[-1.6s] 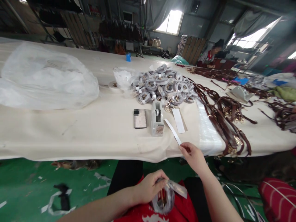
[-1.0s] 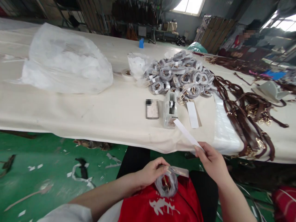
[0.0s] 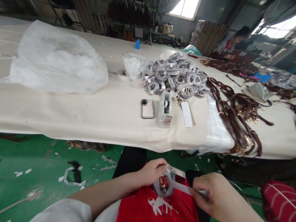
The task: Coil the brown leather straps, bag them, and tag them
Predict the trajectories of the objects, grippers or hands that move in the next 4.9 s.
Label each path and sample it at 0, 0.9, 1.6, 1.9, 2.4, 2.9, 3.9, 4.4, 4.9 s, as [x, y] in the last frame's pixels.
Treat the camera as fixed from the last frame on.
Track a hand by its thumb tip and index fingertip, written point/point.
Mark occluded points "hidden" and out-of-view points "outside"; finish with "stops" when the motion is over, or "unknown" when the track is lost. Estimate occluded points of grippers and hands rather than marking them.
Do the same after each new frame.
coiled strap in plastic sleeve: [164, 183] [168, 188] [173, 194] [173, 192] [172, 192] [172, 192] [164, 185] [170, 190] [170, 192]
white paper strip: [181, 187] [176, 171] [182, 177] [180, 173] [179, 173] [175, 174] [169, 177] [177, 180] [175, 179]
left hand: [170, 166]/[168, 170] [176, 176]/[171, 184] [177, 179]/[175, 188] [176, 175]/[172, 185] [174, 177]/[172, 176] [171, 181]/[169, 174] [168, 178]/[171, 174] [173, 186]/[174, 187] [173, 187]/[173, 190]
right hand: [191, 189]/[204, 202] [176, 165]/[178, 172] [176, 168]/[175, 170] [175, 168]/[174, 175] [181, 174]/[178, 182] [173, 177]/[171, 179] [175, 182]/[164, 172] [177, 175]/[178, 178] [174, 177]/[178, 178]

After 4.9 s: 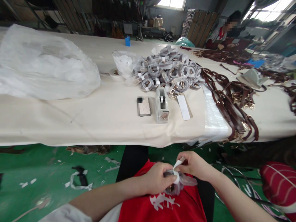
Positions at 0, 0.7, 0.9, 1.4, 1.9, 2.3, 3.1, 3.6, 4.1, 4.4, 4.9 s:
coiled strap in plastic sleeve: [173, 183] [167, 181] [167, 181] [166, 180] [164, 179] [166, 170] [162, 169] [163, 173] stops
white paper strip: [176, 171] [170, 172] [170, 174] [170, 171] [168, 169] [166, 169] [163, 165] [165, 166] [167, 167] [165, 166] [164, 165]
piece of clear tape: hidden hidden hidden hidden hidden hidden [167, 120] [167, 169] [167, 170] hidden hidden
left hand: [175, 179]/[176, 181] [170, 172]/[175, 165] [171, 167]/[174, 165] [172, 166]/[172, 163] [172, 163]/[170, 162] [169, 164]/[167, 162] [165, 161]/[165, 159] [165, 162]/[166, 158] [166, 165]/[168, 160] [166, 171]/[168, 162] [164, 169]/[167, 163]
right hand: [176, 169]/[179, 169] [176, 176]/[167, 171] [177, 178]/[166, 170] [176, 176]/[169, 171] [175, 176]/[166, 170] [176, 127]/[173, 122] [165, 119]/[166, 124] [169, 170]/[166, 179] [167, 169]/[166, 182] [165, 172]/[164, 184] [164, 180]/[162, 189]

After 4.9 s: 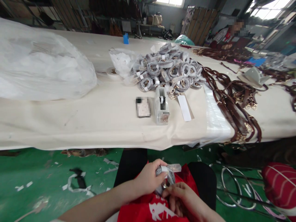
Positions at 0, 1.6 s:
left hand: [165, 175]/[168, 168] [159, 178]/[163, 175]
right hand: [165, 187]/[163, 197] [172, 203]/[160, 196]

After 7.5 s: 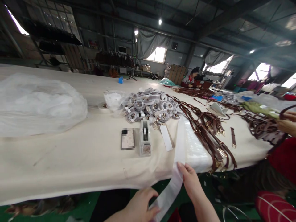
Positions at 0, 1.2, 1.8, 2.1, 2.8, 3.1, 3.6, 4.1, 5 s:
long translucent plastic sleeve: [178, 170] [156, 196] [154, 201] [152, 212] [156, 202] [144, 197] [150, 201] [150, 203] [154, 204]
right hand: [177, 164]/[173, 166] [153, 219]/outside [157, 202]/[154, 213] [172, 197]/[169, 205] [159, 210]/[152, 208] outside [158, 197]/[158, 203] [156, 203]/[158, 213] [154, 204]/[158, 215]

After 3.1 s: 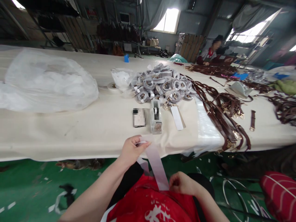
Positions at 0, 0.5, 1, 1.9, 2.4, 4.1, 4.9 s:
long translucent plastic sleeve: [157, 165] [162, 169] [162, 170] [166, 171] [169, 171] hidden hidden
left hand: [153, 145]/[151, 146] [165, 170]/[160, 173] [167, 175]/[159, 176] [171, 183]/[163, 183] [173, 180]/[164, 183] unknown
right hand: [172, 191]/[171, 192] [169, 166]/[170, 170] [168, 170]/[170, 178] [166, 171]/[170, 179] [165, 171]/[175, 181] [184, 160]/[183, 156] [235, 134]/[237, 133]

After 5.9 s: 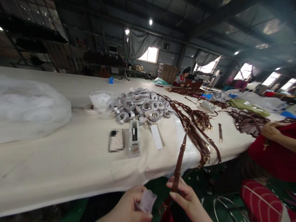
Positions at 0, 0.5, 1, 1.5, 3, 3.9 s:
long translucent plastic sleeve: [147, 202] outside outside outside outside outside
brown leather strap with gold clasps: [183, 147] [171, 159] [161, 156] [167, 163] [173, 171] [169, 171]
left hand: outside/[149, 215] outside outside outside outside outside
right hand: [171, 194]/[167, 186] [155, 189]/[144, 204] [146, 210]/[146, 211] outside outside outside

